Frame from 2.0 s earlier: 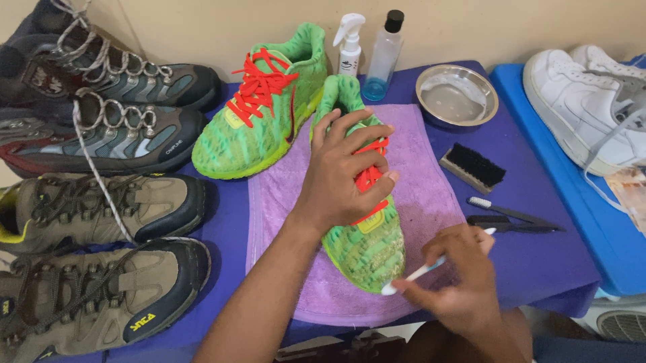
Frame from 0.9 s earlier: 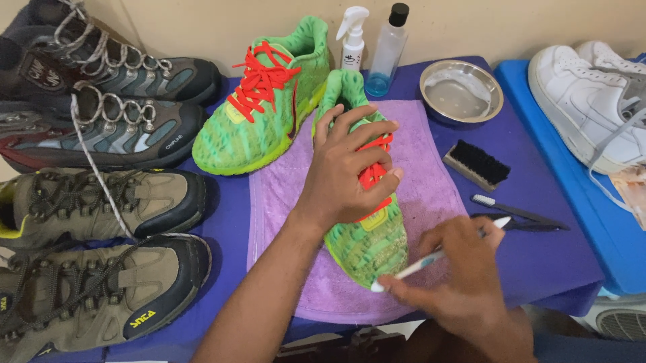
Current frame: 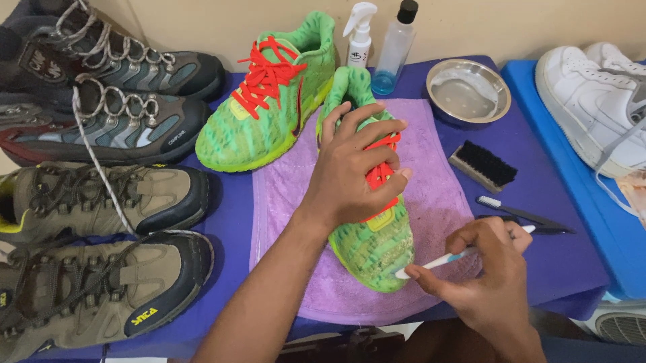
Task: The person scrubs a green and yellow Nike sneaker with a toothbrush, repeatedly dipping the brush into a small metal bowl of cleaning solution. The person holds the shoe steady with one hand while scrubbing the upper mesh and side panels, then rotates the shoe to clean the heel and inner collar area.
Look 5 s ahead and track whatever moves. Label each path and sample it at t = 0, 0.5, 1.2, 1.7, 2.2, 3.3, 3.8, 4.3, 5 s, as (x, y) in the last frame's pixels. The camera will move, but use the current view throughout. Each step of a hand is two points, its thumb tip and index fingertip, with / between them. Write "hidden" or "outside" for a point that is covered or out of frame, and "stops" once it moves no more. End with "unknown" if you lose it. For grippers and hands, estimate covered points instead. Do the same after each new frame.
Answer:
white and blue toothbrush: (461, 253) (438, 283) (444, 272) (456, 243) (484, 174) (471, 148) (460, 155) (473, 156) (436, 244)
left hand: (407, 170)/(394, 176) (406, 170)/(393, 175) (406, 168)/(393, 174) (407, 169)/(394, 174) (404, 168)/(393, 173) (404, 166)/(395, 172) (406, 166)/(396, 172) (404, 165)/(396, 171) (394, 162)/(394, 171)
right hand: (409, 270)/(452, 257) (377, 302)/(430, 286) (390, 289)/(436, 270) (391, 254)/(436, 238) (489, 174)/(484, 175) (459, 150)/(470, 137) (450, 158)/(461, 149) (475, 171)/(472, 153) (416, 246)/(419, 248)

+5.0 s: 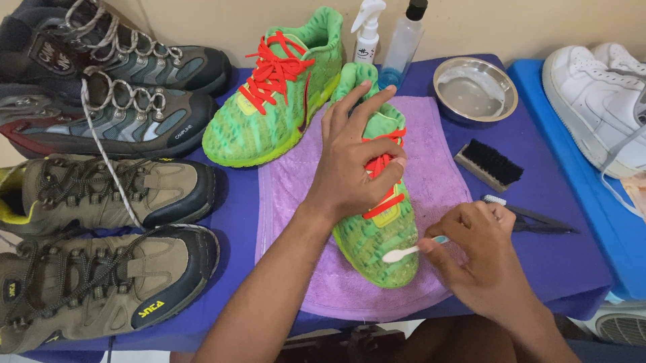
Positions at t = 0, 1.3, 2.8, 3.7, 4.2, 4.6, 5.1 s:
white and blue toothbrush: (441, 241) (453, 204) (464, 210) (439, 246) (460, 228) (475, 223) (442, 272)
right hand: (420, 243)/(423, 245) (402, 221)/(436, 207) (417, 217)/(455, 211) (387, 271)/(423, 252) (408, 246)/(448, 236) (427, 230)/(464, 229) (399, 309)/(405, 240)

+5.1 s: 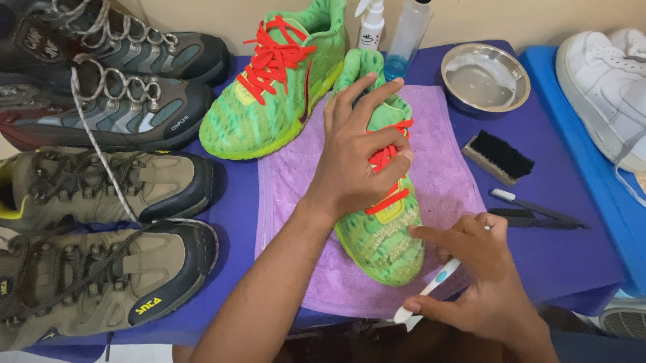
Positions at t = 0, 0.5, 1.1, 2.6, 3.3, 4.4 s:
white and blue toothbrush: (447, 270) (453, 266) (479, 250) (456, 226) (447, 238) (473, 248)
right hand: (402, 308)/(409, 237) (408, 295)/(418, 228) (438, 272)/(457, 227) (399, 248)/(450, 227) (398, 259)/(444, 238) (424, 267)/(468, 250)

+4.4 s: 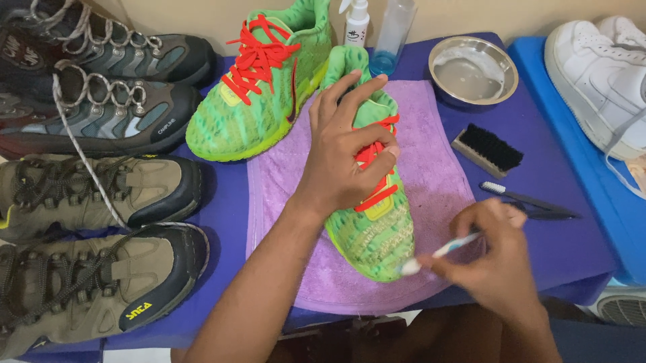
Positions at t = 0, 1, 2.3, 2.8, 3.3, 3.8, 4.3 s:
green Nike sneaker with red laces: (366, 166) (366, 168) (363, 168) (364, 166) (371, 168) (366, 146) (343, 124)
white and blue toothbrush: (463, 241) (471, 229) (441, 222) (433, 228) (444, 228) (488, 233) (486, 232)
left hand: (392, 146)/(392, 154) (392, 147)/(393, 154) (339, 102)/(339, 76) (317, 89)/(323, 73) (328, 86)/(332, 90) (279, 72)/(313, 52) (256, 119)/(246, 107)
right hand: (416, 262)/(459, 243) (429, 238)/(469, 230) (409, 224)/(441, 222) (426, 248)/(407, 199) (463, 246)/(412, 209) (523, 244)/(465, 188) (519, 252)/(478, 183)

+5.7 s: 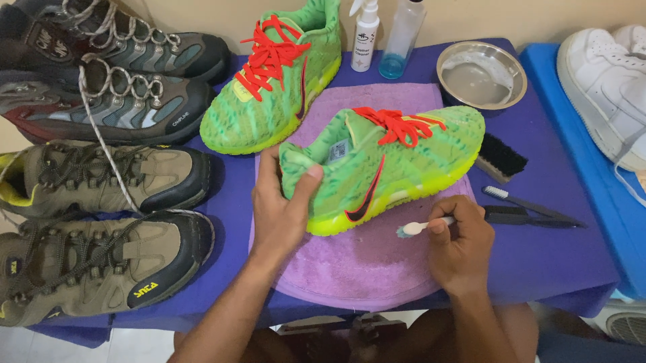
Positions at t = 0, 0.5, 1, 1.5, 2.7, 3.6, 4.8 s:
white and blue toothbrush: (444, 222) (444, 225) (429, 203) (392, 173) (433, 139) (436, 112) (429, 112)
left hand: (316, 169)/(298, 151) (326, 166)/(314, 147) (302, 154)/(310, 146) (301, 157)/(311, 142) (299, 153)/(312, 147) (300, 158)/(314, 148) (308, 158)/(315, 142)
right hand: (435, 222)/(432, 224) (425, 229)/(435, 224) (382, 222)/(427, 196) (332, 197)/(389, 174) (382, 135)/(424, 137) (373, 136)/(433, 115) (371, 131)/(418, 116)

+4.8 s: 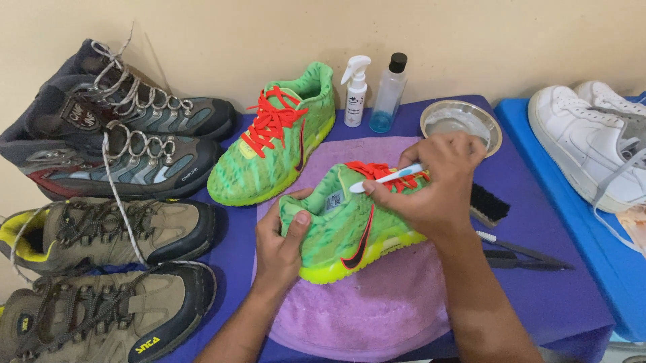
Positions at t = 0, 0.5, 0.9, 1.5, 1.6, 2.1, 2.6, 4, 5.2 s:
white and blue toothbrush: (413, 169) (397, 185) (418, 172) (402, 191) (393, 200) (393, 207) (388, 217) (418, 205) (399, 214)
right hand: (362, 186)/(404, 172) (348, 214)/(388, 188) (368, 189)/(410, 173) (345, 212)/(395, 191) (337, 224)/(384, 199) (330, 227)/(381, 206) (320, 235)/(374, 219) (364, 217)/(418, 208) (341, 233)/(394, 214)

